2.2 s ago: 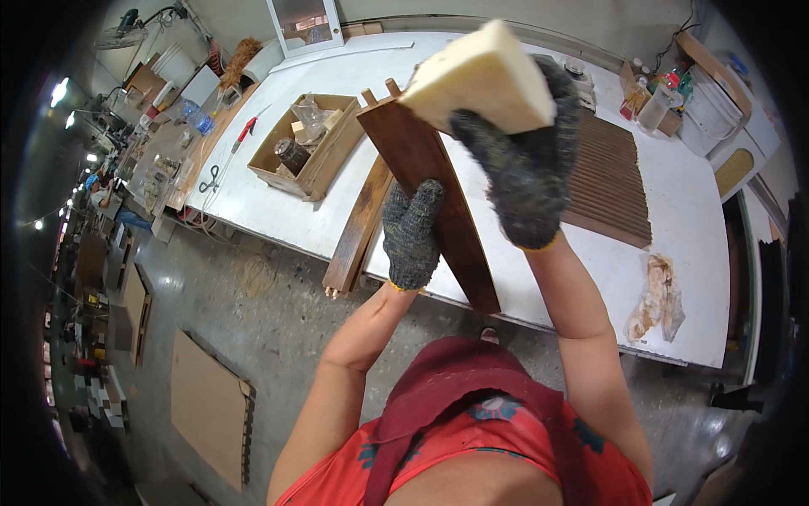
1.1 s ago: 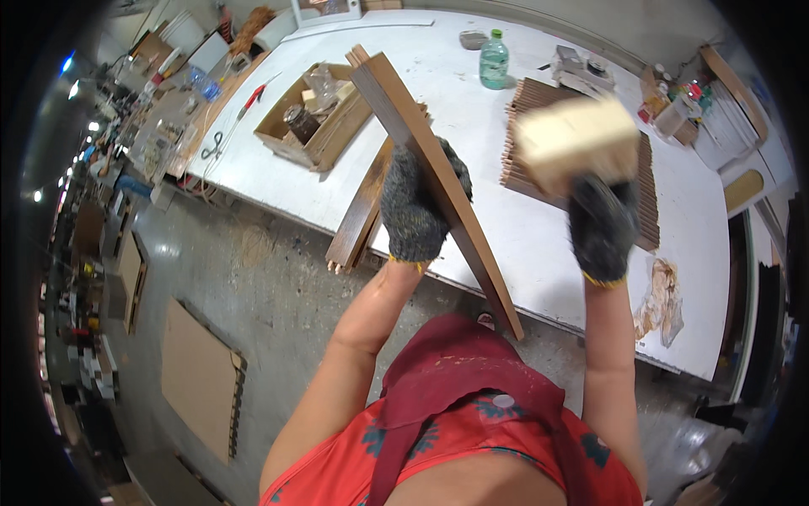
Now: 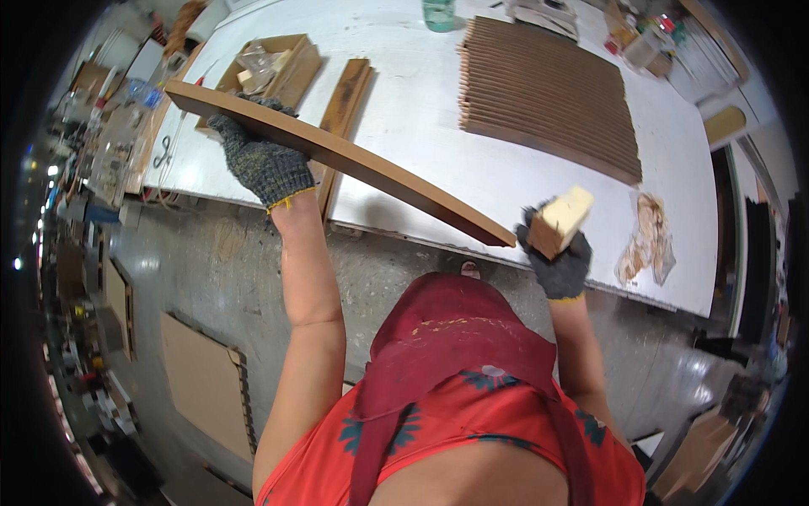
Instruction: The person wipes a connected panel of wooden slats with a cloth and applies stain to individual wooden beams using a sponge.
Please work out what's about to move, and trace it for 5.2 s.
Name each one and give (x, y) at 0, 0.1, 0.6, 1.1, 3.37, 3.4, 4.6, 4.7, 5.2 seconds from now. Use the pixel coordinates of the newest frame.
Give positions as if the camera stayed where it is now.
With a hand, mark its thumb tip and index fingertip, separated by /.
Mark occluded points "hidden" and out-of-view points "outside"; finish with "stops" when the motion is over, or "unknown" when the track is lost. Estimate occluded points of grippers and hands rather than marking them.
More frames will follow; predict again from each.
yellow sponge block: (560, 221) (544, 211) (557, 210) (496, 286) (593, 266) (592, 267) (589, 269) (590, 264) (362, 117)
stained wooden slat with dowels: (348, 157) (364, 155) (370, 150) (384, 161) (317, 145) (319, 143) (329, 141) (328, 143) (328, 135)
left hand: (217, 119)/(243, 103) (226, 115)/(249, 99) (355, 116)/(368, 102) (376, 122)/(386, 119) (322, 138)/(319, 133) (322, 137)/(320, 132) (337, 155)/(311, 122) (338, 156)/(310, 122) (341, 155)/(313, 128)
right hand: (577, 237)/(552, 206) (561, 228)/(536, 195) (562, 233)/(558, 202) (511, 301)/(506, 291) (591, 278)/(591, 263) (590, 278)/(590, 263) (579, 282)/(588, 268) (586, 274)/(590, 259) (366, 132)/(371, 105)

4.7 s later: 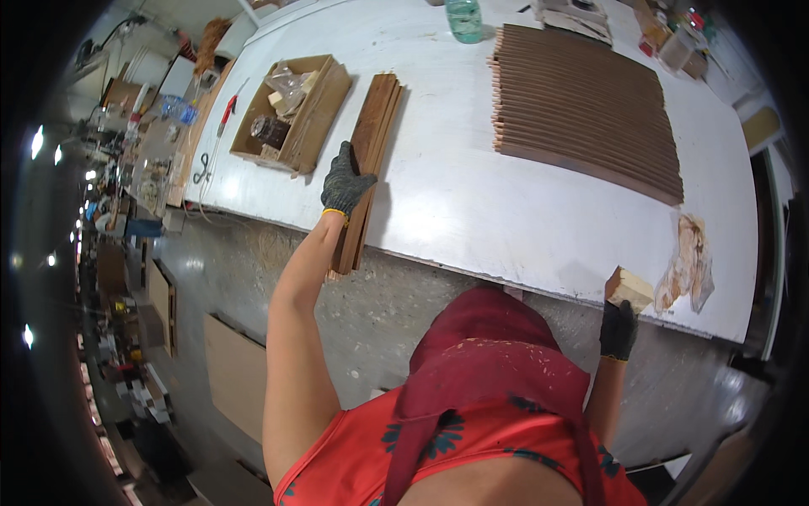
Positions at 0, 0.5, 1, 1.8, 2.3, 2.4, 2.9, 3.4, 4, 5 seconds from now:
yellow sponge block: (628, 290) (393, 143) (405, 58) (511, 191) (612, 269) (612, 270) (604, 270) (601, 273) (615, 275) (666, 197)
stained wooden slat with dowels: (590, 172) (590, 172) (590, 172) (590, 172) (590, 172) (590, 172) (600, 176) (603, 176) (598, 193) (502, 148)
left hand: (373, 178)/(344, 144) (377, 178)/(347, 150) (377, 183)/(347, 153) (377, 179)/(345, 148) (557, 193)/(570, 149) (563, 200)/(579, 158) (566, 164)/(588, 159) (578, 175)/(596, 170) (577, 205)/(579, 183) (469, 204)/(478, 163)
right hand: (624, 301)/(628, 284) (398, 159)/(400, 131) (401, 68)/(408, 51) (514, 202)/(517, 177) (587, 280)/(604, 259) (589, 276)/(604, 257) (612, 283)/(606, 259) (593, 284)/(598, 262) (624, 287)/(622, 261) (587, 207)/(715, 200)

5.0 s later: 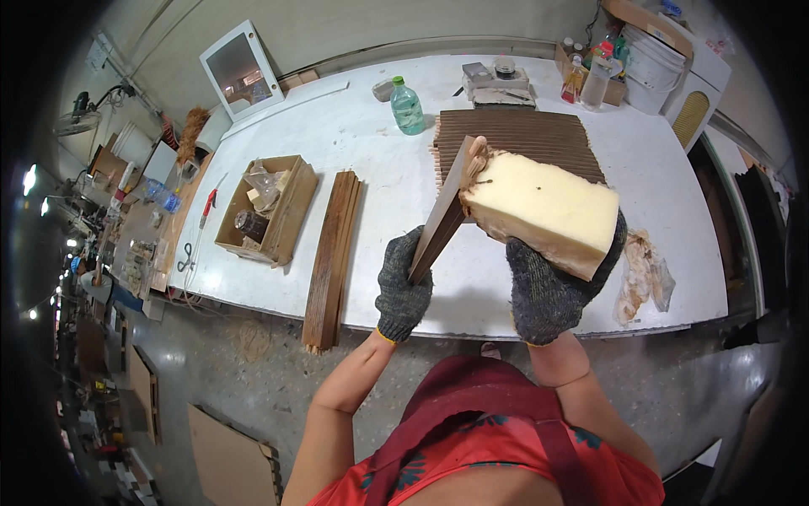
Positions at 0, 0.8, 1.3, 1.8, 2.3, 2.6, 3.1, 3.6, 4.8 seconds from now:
yellow sponge block: (541, 211) (555, 271) (534, 163) (507, 206) (508, 186) (533, 206) (574, 238) (524, 198) (434, 287)
stained wooden slat with dowels: (440, 221) (428, 250) (435, 262) (439, 281) (457, 276) (458, 279) (452, 276) (449, 269) (377, 230)
left hand: (420, 272)/(420, 236) (412, 283)/(412, 255) (423, 289)/(424, 262) (414, 310)/(426, 284) (420, 304)/(426, 283) (423, 303)/(427, 283) (423, 297)/(428, 278) (416, 294)/(422, 276) (336, 217)/(373, 203)
right hand: (488, 240)/(579, 194) (505, 281)/(529, 239) (527, 198)/(571, 145) (521, 170)/(466, 136) (498, 158)/(443, 120) (521, 168)/(475, 140) (560, 163)/(540, 162) (506, 194)/(472, 152) (440, 309)/(437, 269)

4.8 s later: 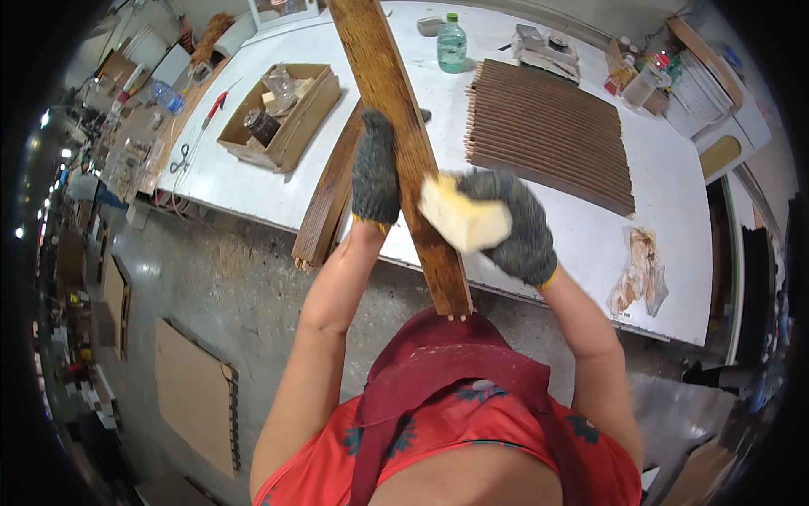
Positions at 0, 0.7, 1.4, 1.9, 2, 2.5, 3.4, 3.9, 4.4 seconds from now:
yellow sponge block: (464, 214) (528, 60) (460, 41) (478, 302) (503, 300) (564, 257) (492, 316) (513, 306) (495, 320)
stained wooden slat with dowels: (407, 145) (431, 167) (432, 173) (381, 165) (372, 163) (426, 186) (446, 212) (431, 205) (437, 206)
left hand: (369, 119)/(409, 116) (407, 123)/(455, 144) (420, 133)/(457, 156) (335, 110)/(365, 114) (316, 113)/(340, 112) (387, 126)/(407, 122) (442, 178)/(439, 174) (421, 164)/(425, 158) (427, 158)/(428, 143)
right hand: (463, 240)/(473, 195) (528, 94)/(536, 72) (454, 70)/(472, 22) (480, 311)/(479, 281) (503, 314)/(510, 277) (568, 284)/(556, 243) (494, 331)/(506, 308) (511, 318)/(517, 292) (498, 337)/(503, 304)

